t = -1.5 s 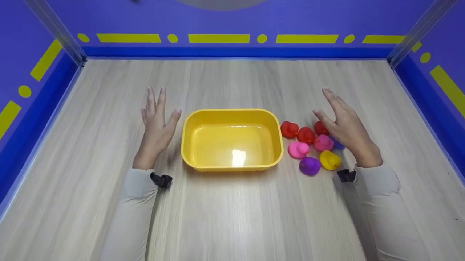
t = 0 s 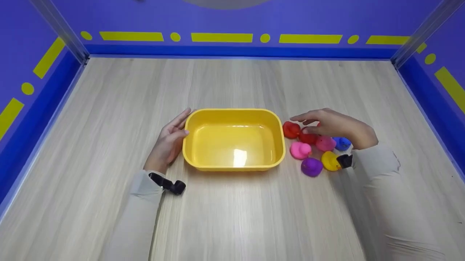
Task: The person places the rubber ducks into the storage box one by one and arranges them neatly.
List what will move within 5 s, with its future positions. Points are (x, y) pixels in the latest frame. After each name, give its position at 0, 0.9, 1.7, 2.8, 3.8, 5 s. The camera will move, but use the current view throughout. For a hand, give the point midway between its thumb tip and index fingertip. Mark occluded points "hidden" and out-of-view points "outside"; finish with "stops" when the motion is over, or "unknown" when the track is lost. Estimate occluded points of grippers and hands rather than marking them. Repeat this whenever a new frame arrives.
red rubber duck: (291, 130) (291, 130) (290, 130) (285, 120) (259, 109) (208, 129)
right hand: (301, 132) (296, 133) (294, 133) (288, 125) (262, 113) (210, 130)

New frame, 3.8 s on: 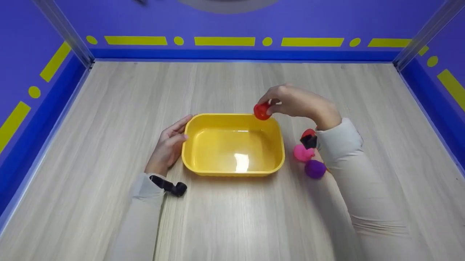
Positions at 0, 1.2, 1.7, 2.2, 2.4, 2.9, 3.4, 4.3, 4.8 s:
red rubber duck: (262, 111) (211, 132) (208, 137) stops
right hand: (265, 115) (213, 133) (210, 138) (212, 138) (216, 135) (268, 117) (308, 121) (331, 133) (332, 135)

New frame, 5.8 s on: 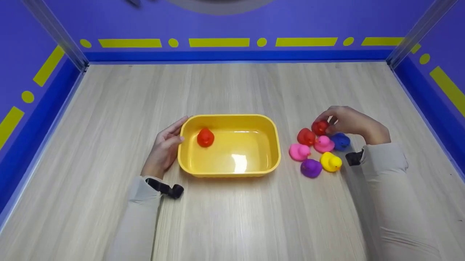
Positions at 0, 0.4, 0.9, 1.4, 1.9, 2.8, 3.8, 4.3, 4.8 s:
red rubber duck: (320, 128) (317, 126) (311, 119) (293, 113) (270, 112) (243, 122) (224, 134) (221, 138) (219, 138)
right hand: (324, 131) (322, 129) (315, 123) (296, 119) (274, 118) (247, 126) (226, 136) (223, 139) (222, 141)

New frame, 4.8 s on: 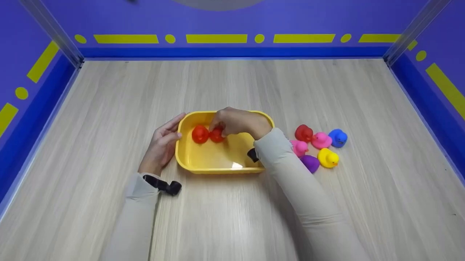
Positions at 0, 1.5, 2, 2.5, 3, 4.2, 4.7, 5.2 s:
right hand: (220, 137) (245, 125) (279, 128) (295, 130) (304, 136) (309, 140) (307, 139) (302, 133)

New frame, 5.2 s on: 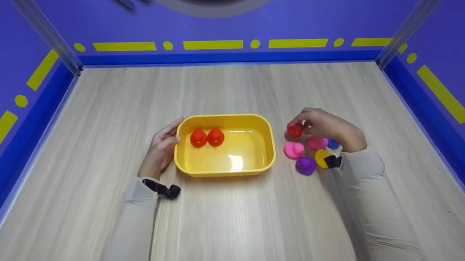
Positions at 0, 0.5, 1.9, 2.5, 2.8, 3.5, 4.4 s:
red rubber duck: (295, 129) (288, 123) (260, 117) (251, 122) (244, 124) (234, 133) (233, 136)
right hand: (299, 135) (292, 129) (264, 124) (255, 127) (249, 129) (239, 137) (237, 138)

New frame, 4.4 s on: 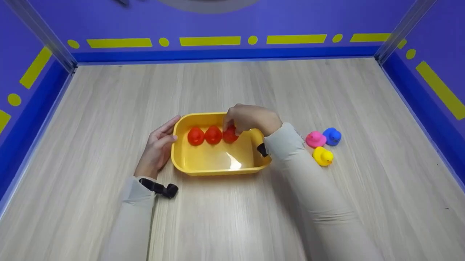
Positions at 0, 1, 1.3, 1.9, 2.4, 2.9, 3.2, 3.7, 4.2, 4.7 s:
right hand: (234, 136) (234, 138) (234, 138) (236, 131) (254, 124) (275, 125) (283, 124) (297, 126) (309, 133) (315, 137)

